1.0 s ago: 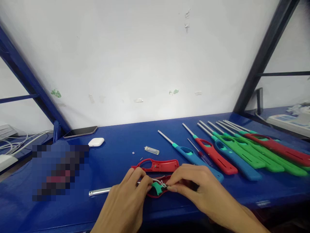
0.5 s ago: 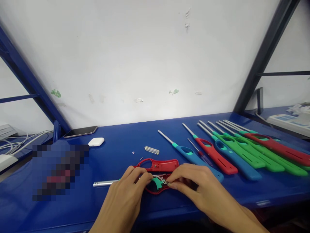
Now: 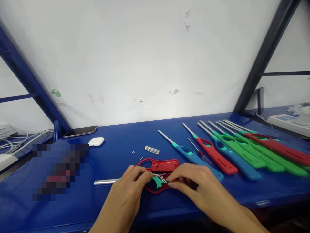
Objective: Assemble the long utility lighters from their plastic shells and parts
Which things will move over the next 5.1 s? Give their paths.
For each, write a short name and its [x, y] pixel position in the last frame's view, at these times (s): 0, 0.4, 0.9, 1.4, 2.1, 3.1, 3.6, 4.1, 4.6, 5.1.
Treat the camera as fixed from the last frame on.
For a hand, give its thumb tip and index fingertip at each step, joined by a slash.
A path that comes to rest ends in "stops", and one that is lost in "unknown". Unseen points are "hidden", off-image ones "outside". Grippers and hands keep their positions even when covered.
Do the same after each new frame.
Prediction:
left hand: [140, 178]/[152, 180] [138, 180]/[152, 181] [140, 178]/[152, 181] [139, 177]/[152, 179] [136, 178]/[150, 179] [151, 188]/[159, 187] [147, 186]/[157, 186] [126, 180]/[141, 180] [133, 181]/[142, 182] [137, 177]/[148, 176]
right hand: [168, 184]/[166, 186] [168, 183]/[166, 186] [168, 184]/[166, 186] [168, 183]/[166, 188] [168, 183]/[166, 189] [169, 184]/[173, 196] [170, 183]/[173, 195] [169, 185]/[172, 194] [169, 184]/[169, 193] [170, 185]/[173, 196]

